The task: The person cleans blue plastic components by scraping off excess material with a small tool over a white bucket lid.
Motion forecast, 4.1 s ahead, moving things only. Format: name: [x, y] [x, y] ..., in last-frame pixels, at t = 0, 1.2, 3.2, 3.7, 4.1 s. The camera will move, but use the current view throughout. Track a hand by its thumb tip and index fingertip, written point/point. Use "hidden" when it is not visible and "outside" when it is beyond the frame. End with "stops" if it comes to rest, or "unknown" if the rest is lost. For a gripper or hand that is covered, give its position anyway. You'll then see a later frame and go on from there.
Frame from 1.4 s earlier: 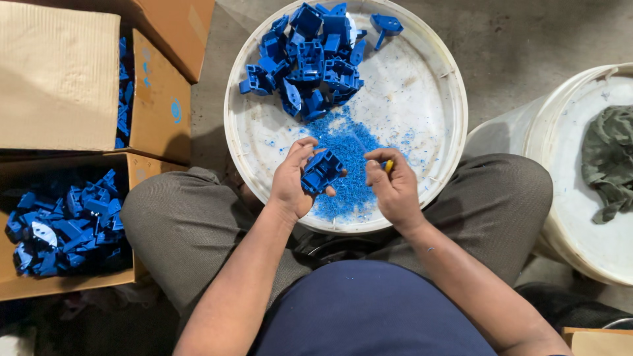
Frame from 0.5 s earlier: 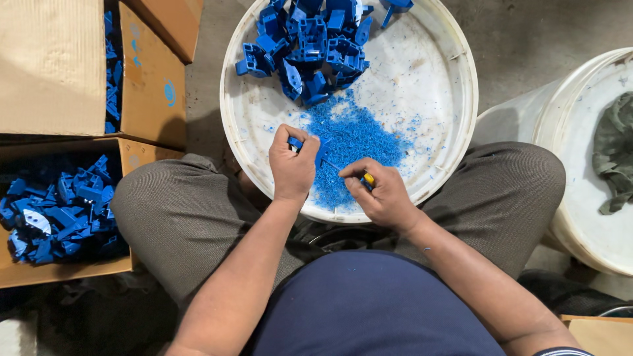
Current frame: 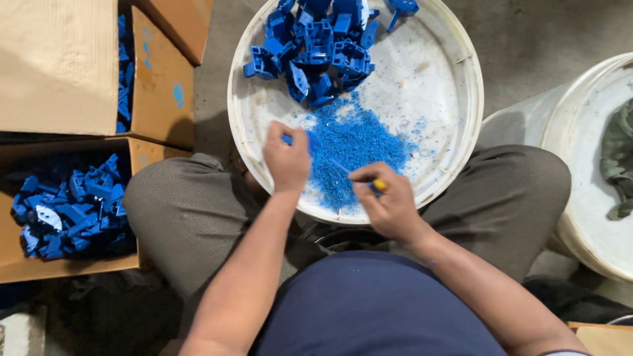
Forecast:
blue plastic housing component: [302, 142] [318, 152] hidden [349, 115] [346, 116]
yellow utility knife: [379, 185] [356, 179] hidden [399, 139] [369, 142]
thin blue T-shaped plastic sprue: [340, 167] hidden hidden hidden [282, 138]
left hand: [301, 128]/[297, 140] [320, 141]/[311, 152] [419, 121]/[416, 125] [330, 104]/[332, 110] [339, 106]/[335, 110]
right hand: [357, 184]/[354, 180] [343, 178]/[343, 170] [373, 184]/[375, 156] [399, 153]/[387, 144] [378, 154]/[367, 148]

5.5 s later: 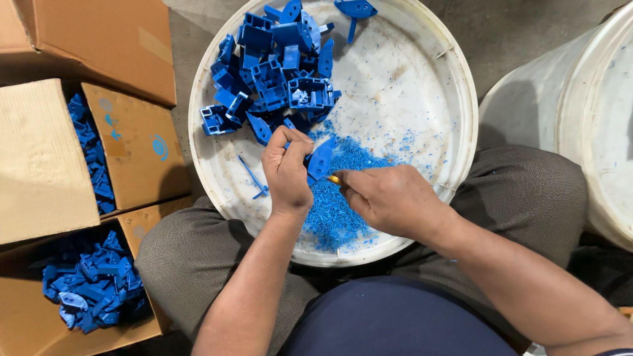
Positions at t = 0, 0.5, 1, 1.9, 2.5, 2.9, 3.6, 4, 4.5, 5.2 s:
blue plastic housing component: [316, 160] [318, 159] [316, 160] hidden hidden hidden [313, 179] [310, 188] [319, 174] [313, 174]
yellow utility knife: [334, 179] [335, 177] [334, 178] [294, 124] hidden hidden [334, 189] [350, 173] [340, 178] [338, 178]
right hand: [344, 190]/[343, 183] [344, 191]/[340, 179] [341, 190]/[340, 179] [298, 146]/[295, 146] [332, 152]/[324, 138] [334, 150]/[328, 133] [347, 196]/[347, 182] [358, 175]/[358, 172] [351, 180]/[356, 177] [352, 188]/[348, 181]

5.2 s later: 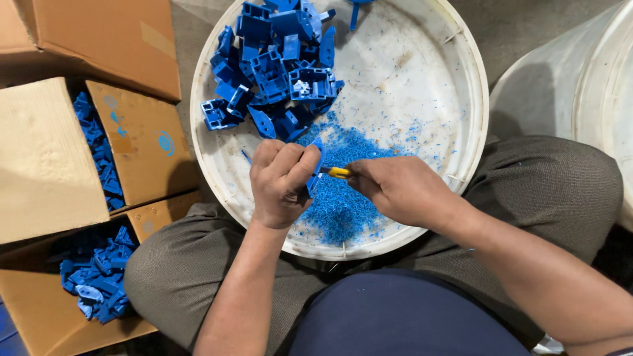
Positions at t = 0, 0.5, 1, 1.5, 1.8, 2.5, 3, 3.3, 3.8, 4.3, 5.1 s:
blue plastic housing component: [313, 170] [316, 163] [310, 169] [321, 174] [324, 174] [323, 171] [324, 170] [330, 169] [320, 168] stops
yellow utility knife: [339, 173] [340, 164] [351, 158] [346, 176] [342, 179] [342, 174] [345, 172] [347, 165] [355, 167] stops
left hand: [309, 165]/[318, 151] [314, 160]/[322, 152] [317, 171]/[314, 146] [345, 203]/[331, 154] [347, 206]/[338, 159] [355, 191]/[337, 161] [359, 188]/[339, 159] [366, 178]/[336, 157] [353, 192]/[334, 150] [354, 195]/[337, 155] [351, 199]/[338, 159]
right hand: [353, 184]/[349, 176] [352, 173]/[352, 162] [361, 169]/[357, 161] [357, 181]/[354, 168] [353, 184]/[355, 169] [357, 179]/[353, 167] [356, 180]/[355, 166] [363, 175]/[358, 160] [361, 173]/[364, 163] [357, 175]/[363, 165] [360, 180]/[366, 171]

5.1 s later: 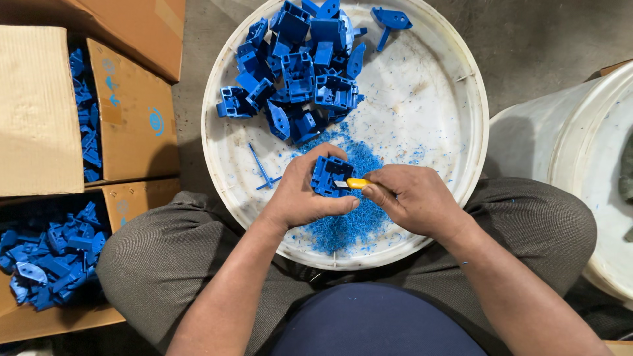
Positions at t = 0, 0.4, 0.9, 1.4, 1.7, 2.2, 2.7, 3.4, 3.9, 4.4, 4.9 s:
blue plastic housing component: [331, 176] [333, 176] [332, 174] [334, 173] [335, 177] [336, 177] [335, 178] [329, 168] [325, 162] [334, 180] [337, 183]
yellow utility knife: [357, 183] [357, 183] [355, 180] [362, 172] [359, 176] [357, 175] [357, 176] [358, 166] [359, 159] [349, 176] [348, 178]
left hand: [356, 207]/[346, 168] [357, 206]/[347, 167] [358, 196]/[346, 163] [349, 189]/[337, 155] [349, 192]/[341, 157] [349, 193]/[342, 160] [348, 194]/[344, 160] [379, 152]/[363, 114] [349, 183]/[323, 150] [361, 198]/[334, 164] [365, 196]/[341, 163]
right hand: [364, 192]/[368, 185] [362, 189]/[367, 184] [364, 187]/[366, 180] [370, 175]/[372, 180] [363, 178]/[368, 182] [363, 177]/[371, 184] [361, 178]/[371, 185] [321, 183]/[321, 177] [367, 184]/[346, 163] [360, 181]/[361, 188] [358, 184]/[365, 188]

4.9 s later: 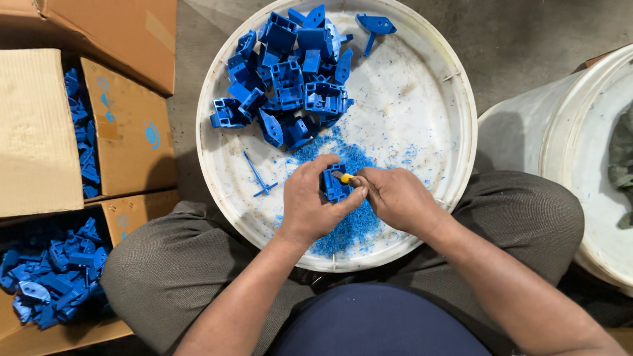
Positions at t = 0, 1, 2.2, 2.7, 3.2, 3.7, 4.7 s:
blue plastic housing component: [335, 183] [329, 177] [329, 181] [328, 181] [328, 180] [328, 182] [287, 179]
yellow utility knife: [346, 178] [353, 178] [346, 183] [346, 186] [343, 186] [348, 183] [318, 162]
left hand: [363, 193]/[338, 164] [357, 195]/[339, 157] [344, 200]/[340, 166] [344, 203]/[343, 167] [348, 199]/[340, 166] [347, 203]/[340, 167] [313, 206]/[299, 156]
right hand: [356, 183]/[363, 187] [359, 184]/[355, 172] [351, 187]/[349, 183] [352, 194]/[354, 176] [354, 190]/[352, 178] [354, 186]/[355, 182] [314, 193]/[319, 155]

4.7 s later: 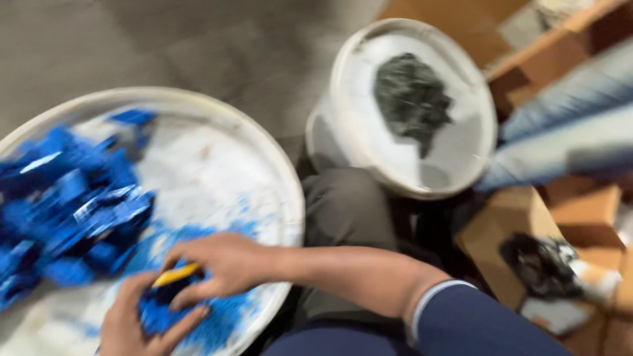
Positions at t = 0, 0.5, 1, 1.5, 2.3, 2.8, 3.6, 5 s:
blue plastic housing component: [163, 307] [163, 303] [184, 270] [187, 279] [199, 290] [207, 286] [204, 287] [188, 294]
yellow utility knife: [176, 275] [166, 281] [215, 239] [224, 260] [222, 268] [228, 273] stops
left hand: [205, 313]/[165, 278] [173, 287]/[135, 272] [158, 278]/[152, 258] [188, 265]/[179, 259] [198, 270]/[193, 266] [206, 270]/[201, 266] [205, 272]/[197, 267] [176, 286]/[156, 291]
right hand: [185, 305]/[177, 267] [173, 315]/[161, 281] [204, 268]/[197, 252] [216, 289]/[218, 271] [209, 297]/[216, 270] [211, 298]/[231, 272] [211, 293]/[231, 272] [210, 302]/[239, 275]

